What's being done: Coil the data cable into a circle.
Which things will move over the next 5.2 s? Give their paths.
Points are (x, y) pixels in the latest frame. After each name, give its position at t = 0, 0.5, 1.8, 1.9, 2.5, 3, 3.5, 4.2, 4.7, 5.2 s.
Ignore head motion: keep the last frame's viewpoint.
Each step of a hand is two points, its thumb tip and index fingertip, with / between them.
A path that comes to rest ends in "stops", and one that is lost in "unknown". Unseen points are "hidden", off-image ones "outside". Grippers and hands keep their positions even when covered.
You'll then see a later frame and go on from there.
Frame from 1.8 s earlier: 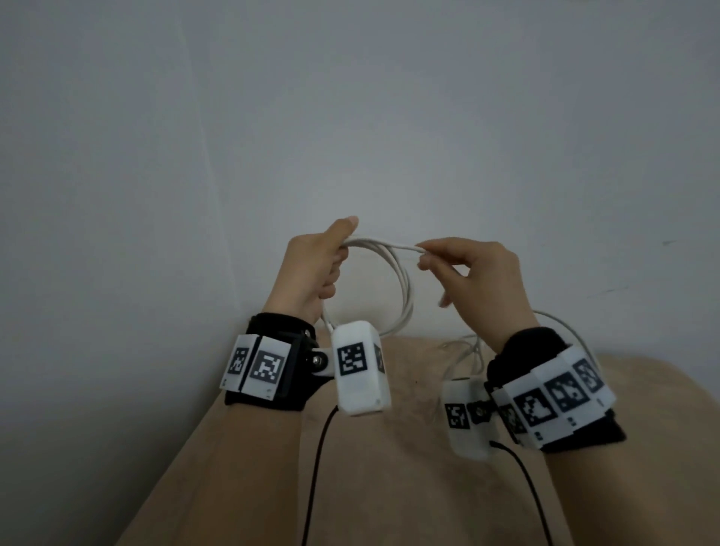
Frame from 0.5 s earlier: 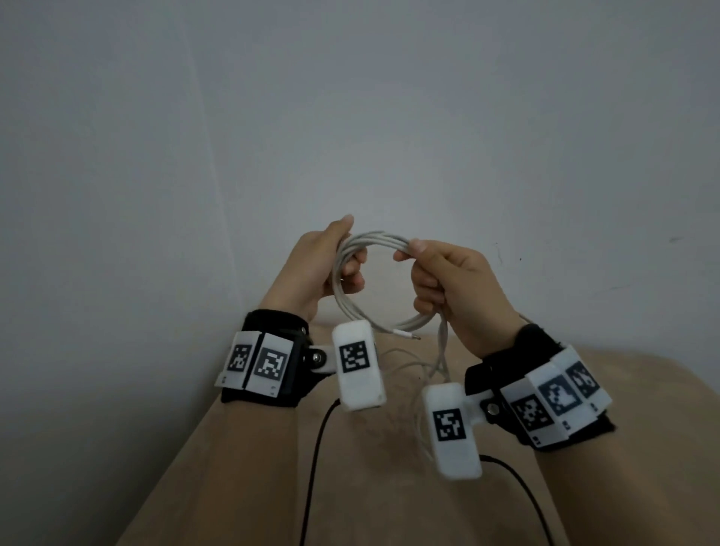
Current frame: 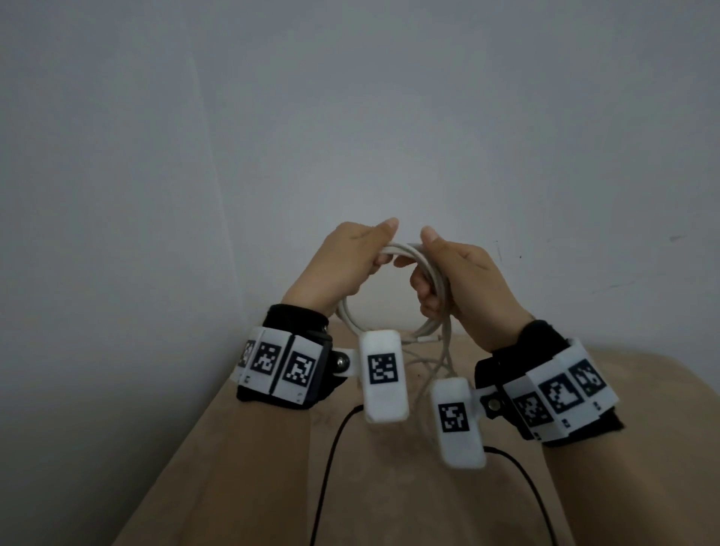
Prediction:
white data cable: (393, 293) (357, 260) (337, 270) (349, 272) (367, 269) (359, 249) (381, 253) (394, 292) (391, 309) (388, 308)
left hand: (398, 216)/(384, 265) (321, 205)/(312, 234) (295, 218)/(295, 245) (316, 217)/(314, 246) (334, 212)/(331, 243) (306, 213)/(312, 234) (337, 239)/(337, 245) (382, 227)/(365, 263) (382, 234)/(384, 281) (398, 245)/(376, 281)
right hand: (425, 228)/(398, 269) (432, 264)/(421, 285) (464, 319)/(467, 300) (457, 289)/(451, 273) (451, 241)/(437, 247) (421, 234)/(400, 213) (423, 241)/(415, 209) (420, 252)/(396, 247) (414, 268)/(391, 266) (443, 245)/(424, 247)

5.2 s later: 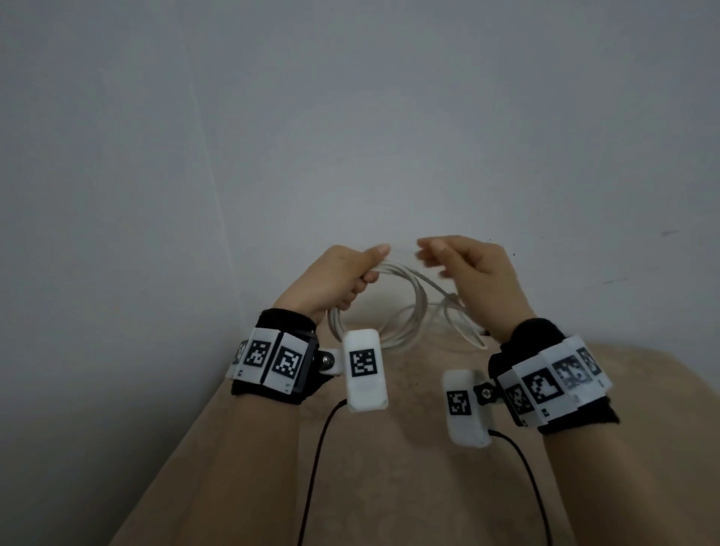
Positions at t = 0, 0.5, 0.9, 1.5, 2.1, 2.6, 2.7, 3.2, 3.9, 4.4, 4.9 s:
white data cable: (380, 306) (371, 284) (360, 281) (318, 258) (323, 260) (292, 248) (292, 246) (306, 270) (351, 264) (382, 250) (400, 248)
left hand: (390, 244)/(368, 281) (371, 223)/(351, 260) (355, 218)/(339, 257) (284, 195)/(279, 236) (288, 199)/(289, 237) (241, 193)/(251, 230) (239, 191)/(252, 227) (280, 209)/(285, 247) (336, 199)/(321, 242) (338, 185)/(333, 229) (350, 196)/(354, 234)
right hand: (434, 244)/(416, 246) (427, 252)/(434, 285) (435, 270)/(426, 281) (526, 305)/(515, 308) (418, 249)/(420, 229) (466, 240)/(468, 216) (482, 249)/(469, 224) (518, 252)/(495, 266) (400, 259)/(397, 245) (428, 222)/(400, 247) (450, 206)/(416, 217)

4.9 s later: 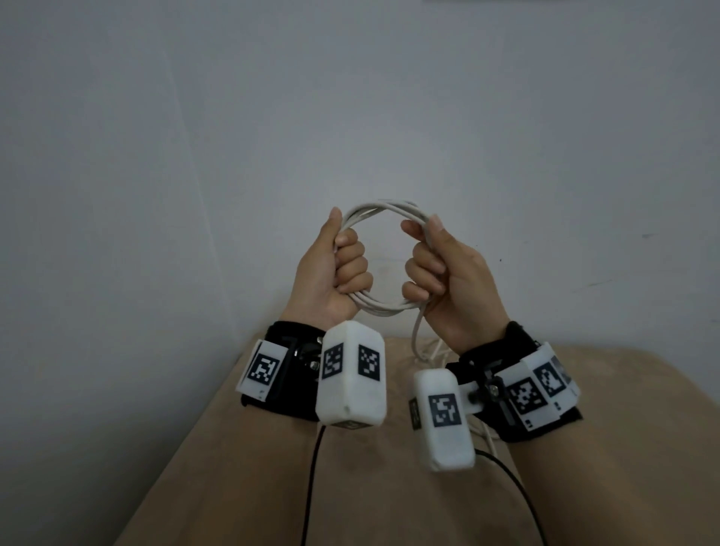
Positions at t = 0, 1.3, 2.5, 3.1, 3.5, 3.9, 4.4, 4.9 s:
white data cable: (386, 258) (364, 325) (368, 321) (352, 314) (362, 293) (374, 300) (368, 310) (326, 292)
black velcro cable tie: (479, 335) (479, 335) (446, 285) (385, 405) stops
left hand: (336, 208)/(341, 245) (384, 244)/(365, 294) (369, 252)/(351, 292) (342, 249)/(335, 287) (334, 232)/(324, 266) (348, 229)/(354, 275) (388, 242)/(353, 287) (299, 235)/(296, 271)
right hand: (433, 216)/(401, 227) (372, 267)/(367, 306) (480, 264)/(471, 271) (401, 278)/(397, 290) (382, 279)/(377, 279) (393, 274)/(401, 298) (383, 301)/(381, 287) (465, 274)/(455, 285)

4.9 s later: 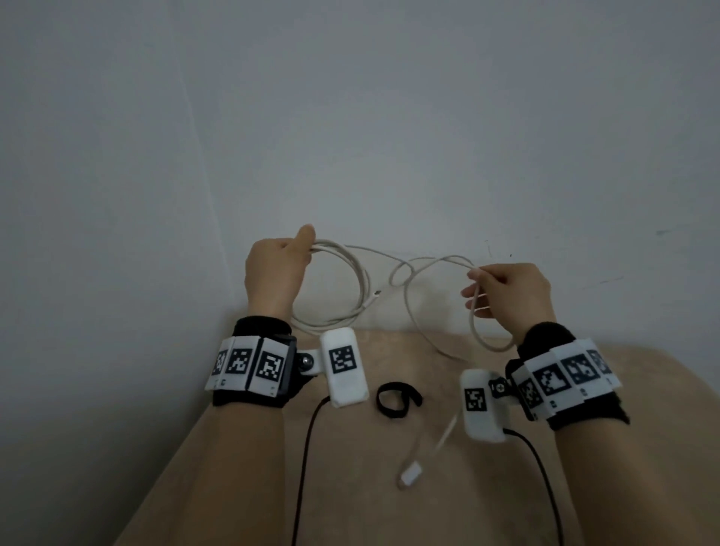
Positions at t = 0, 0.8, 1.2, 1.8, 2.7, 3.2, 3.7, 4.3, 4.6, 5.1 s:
white data cable: (334, 285) (348, 280) (343, 269) (347, 259) (390, 257) (398, 265) (405, 266) (387, 292) (385, 276) (388, 318)
left hand: (307, 227)/(305, 263) (318, 228)/(315, 254) (308, 220)/(300, 245) (302, 220)/(297, 244) (347, 233)/(348, 252) (362, 206)/(376, 239) (367, 207)/(402, 234) (391, 215)/(369, 253) (360, 204)/(349, 239) (398, 240)/(395, 283)
right hand: (475, 269)/(464, 279) (510, 261)/(497, 249) (404, 268)/(395, 289) (372, 287)/(383, 267) (422, 243)/(422, 273) (427, 240)/(424, 268) (433, 232)/(430, 260) (393, 259)/(397, 283) (407, 261)/(397, 275) (393, 277)/(399, 300)

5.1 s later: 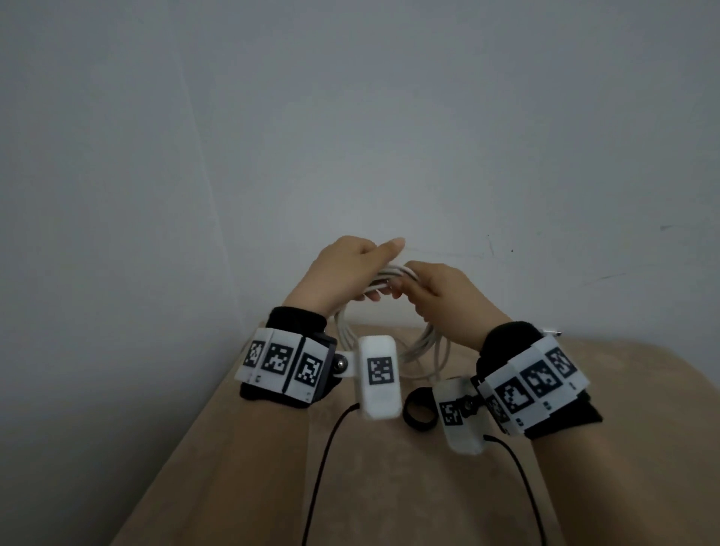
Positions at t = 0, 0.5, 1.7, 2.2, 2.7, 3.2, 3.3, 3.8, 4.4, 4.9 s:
white data cable: (388, 313) (387, 299) (348, 264) (314, 262) (309, 267) (295, 255) (288, 250) (310, 247) (335, 245) (348, 235)
left hand: (399, 234)/(396, 278) (406, 223)/(381, 267) (305, 208)/(299, 252) (264, 218)/(268, 260) (260, 230)/(263, 269) (243, 225)/(249, 265) (234, 222)/(242, 263) (254, 214)/(261, 256) (282, 199)/(282, 246) (292, 182)/(299, 229)
right hand: (394, 272)/(399, 295) (411, 245)/(401, 265) (450, 269)/(451, 286) (406, 356)/(411, 344) (441, 282)/(449, 285) (452, 280)/(473, 314) (459, 285)/(476, 317) (389, 301)/(386, 307) (489, 267)/(477, 274) (415, 230)/(398, 262)

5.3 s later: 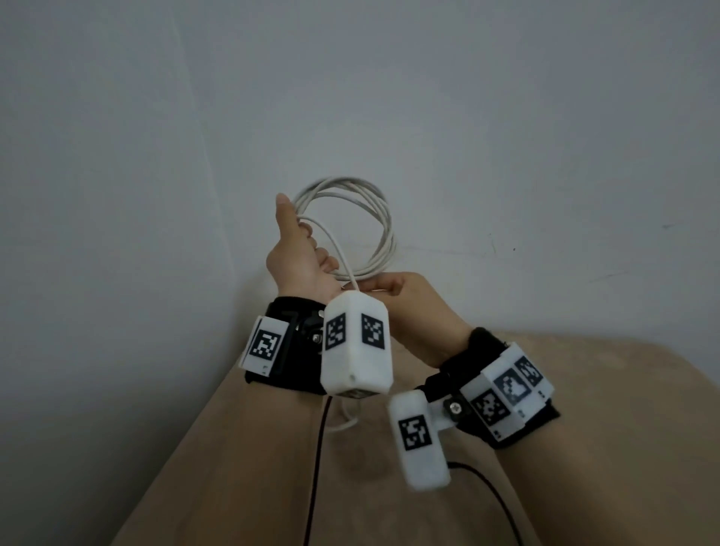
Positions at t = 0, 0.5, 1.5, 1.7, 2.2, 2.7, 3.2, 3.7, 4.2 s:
white data cable: (344, 230) (337, 236) (276, 262) (293, 257) (283, 262) (312, 261) (317, 258) (348, 267) (366, 286)
left hand: (288, 191)/(311, 231) (279, 203)/(300, 239) (219, 233)/(248, 262) (238, 223)/(266, 253) (228, 234)/(254, 264) (259, 220)/(281, 252) (268, 218)/(288, 251) (312, 210)/(311, 243) (361, 213)/(333, 249)
right hand: (342, 297)/(338, 298) (396, 265)/(390, 265) (443, 270)/(413, 268) (360, 293)/(361, 291) (517, 232)/(499, 221) (497, 261)/(495, 247) (372, 341)/(367, 326) (446, 268)/(435, 267) (431, 244)/(433, 250)

